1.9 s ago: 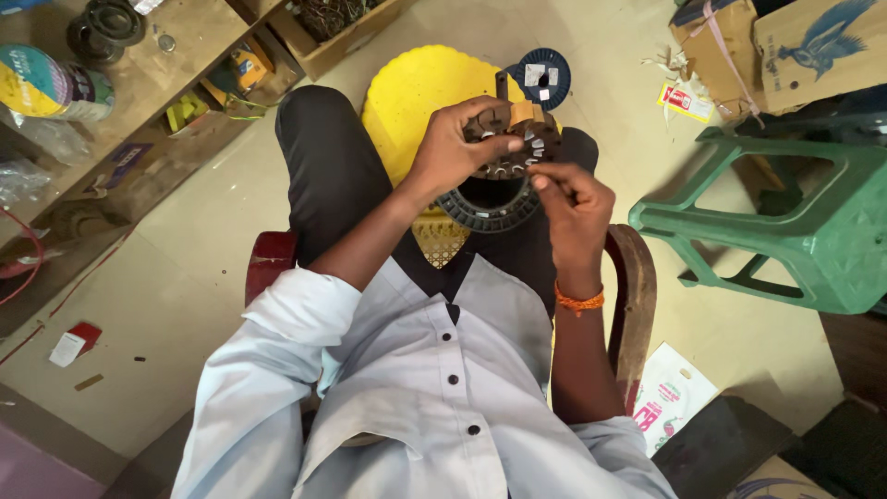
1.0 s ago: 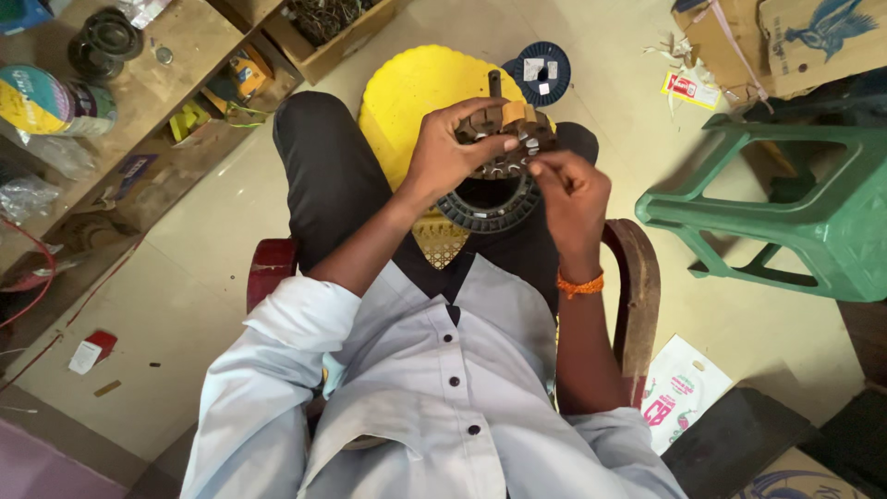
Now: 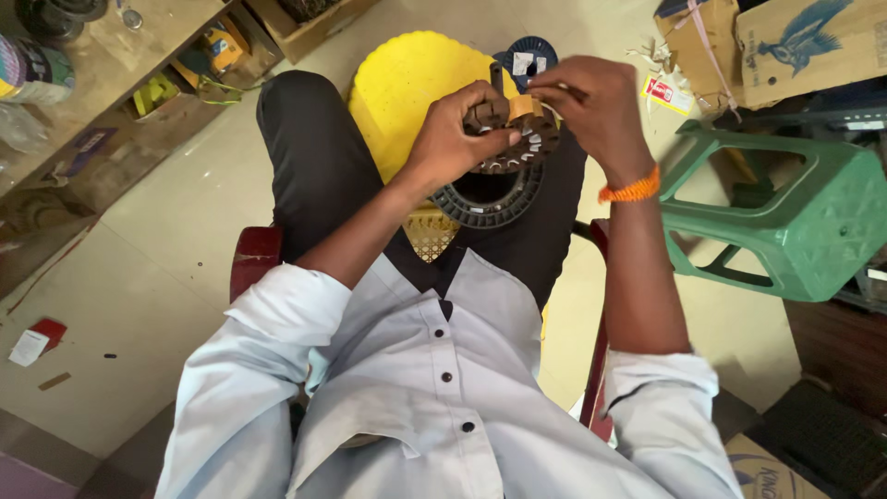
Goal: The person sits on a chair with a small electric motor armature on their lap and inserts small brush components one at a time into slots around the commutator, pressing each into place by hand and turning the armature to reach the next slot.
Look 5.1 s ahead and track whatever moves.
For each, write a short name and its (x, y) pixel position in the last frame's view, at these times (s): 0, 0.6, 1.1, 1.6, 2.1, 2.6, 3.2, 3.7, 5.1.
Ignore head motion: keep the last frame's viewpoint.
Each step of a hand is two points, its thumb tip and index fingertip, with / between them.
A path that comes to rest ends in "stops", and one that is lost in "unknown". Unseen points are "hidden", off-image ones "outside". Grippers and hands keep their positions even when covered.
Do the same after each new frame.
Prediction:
left hand: (516, 138)/(507, 117) (525, 136)/(494, 65) (519, 130)/(491, 43) (520, 128)/(481, 21) (525, 135)/(488, 29) (512, 134)/(498, 41) (517, 128)/(514, 102) (515, 129)/(508, 113) (518, 135)/(507, 120)
right hand: (531, 84)/(534, 77) (536, 103)/(544, 93) (534, 103)/(535, 103) (504, 29)/(514, 35) (555, 105)/(557, 105) (535, 143)/(534, 137) (533, 154)/(528, 153) (543, 153)/(532, 154) (525, 70)/(536, 64)

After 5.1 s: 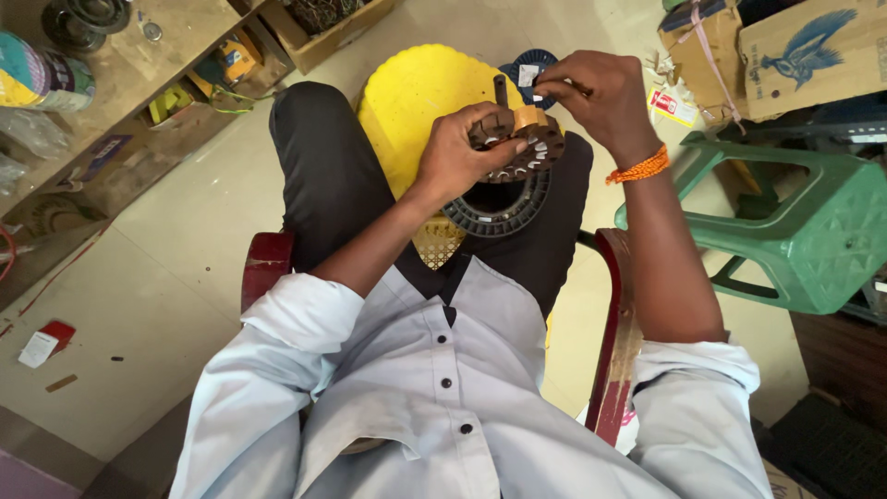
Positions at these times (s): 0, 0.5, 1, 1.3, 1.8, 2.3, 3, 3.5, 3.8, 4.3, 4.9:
left hand: (523, 145)/(512, 130) (524, 149)/(512, 126) (532, 145)/(506, 92) (538, 146)/(511, 74) (526, 142)/(513, 71) (524, 142)/(488, 63) (511, 144)/(495, 75) (516, 140)/(503, 121) (521, 139)/(507, 117) (520, 144)/(513, 121) (525, 137)/(496, 73)
right hand: (531, 82)/(541, 76) (550, 65)/(569, 57) (494, 77)/(505, 66) (534, 94)/(550, 92) (532, 138)/(535, 135) (549, 149)/(548, 149) (543, 149)/(542, 151) (559, 100)/(568, 95) (545, 87)/(555, 79) (517, 102)/(507, 92) (522, 107)/(529, 96)

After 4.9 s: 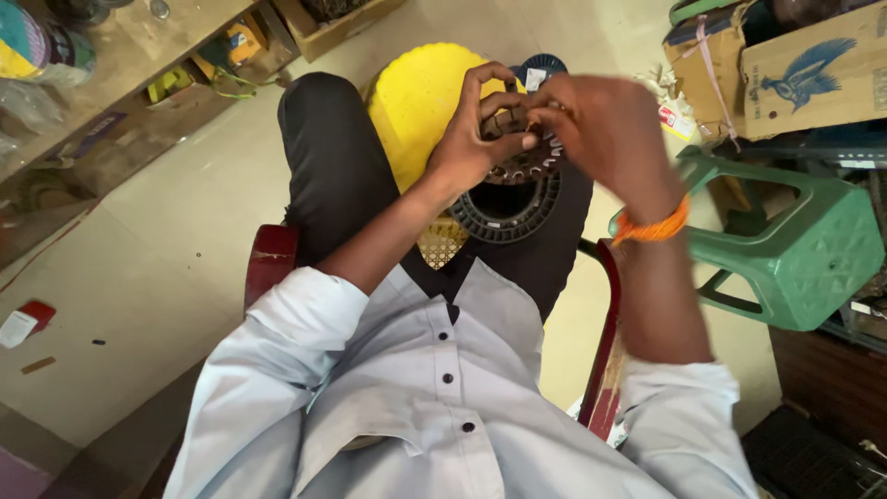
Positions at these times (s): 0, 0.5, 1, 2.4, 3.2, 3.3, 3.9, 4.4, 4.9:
round slotted motor armature with shaft: (524, 147) (527, 139) (517, 137) (525, 144) (524, 147) (521, 147) (516, 140) (517, 135) (506, 143)
left hand: (534, 143)/(509, 77) (530, 136)/(524, 71) (524, 132)/(516, 120) (531, 143)/(515, 127) (529, 145)/(513, 140) (529, 145)/(513, 140) (531, 138)/(525, 113) (521, 136)/(506, 72) (485, 107)/(506, 75)
right hand: (535, 114)/(542, 103) (539, 144)/(539, 144) (555, 140)/(558, 136) (584, 97)/(595, 94) (534, 79)/(538, 72) (519, 72)/(524, 63) (534, 123)/(537, 112) (530, 149)/(535, 152) (521, 158)/(522, 164)

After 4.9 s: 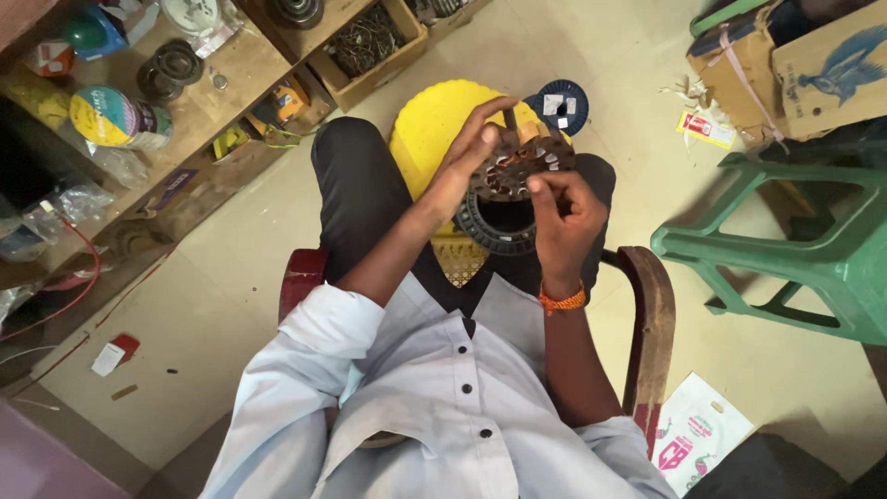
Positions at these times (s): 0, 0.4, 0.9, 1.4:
left hand: (496, 132)/(514, 101) (506, 178)/(519, 163) (495, 116)/(493, 107) (478, 90)/(483, 93)
right hand: (533, 175)/(536, 181) (536, 185)/(530, 187) (506, 187)/(507, 170) (548, 213)/(546, 209)

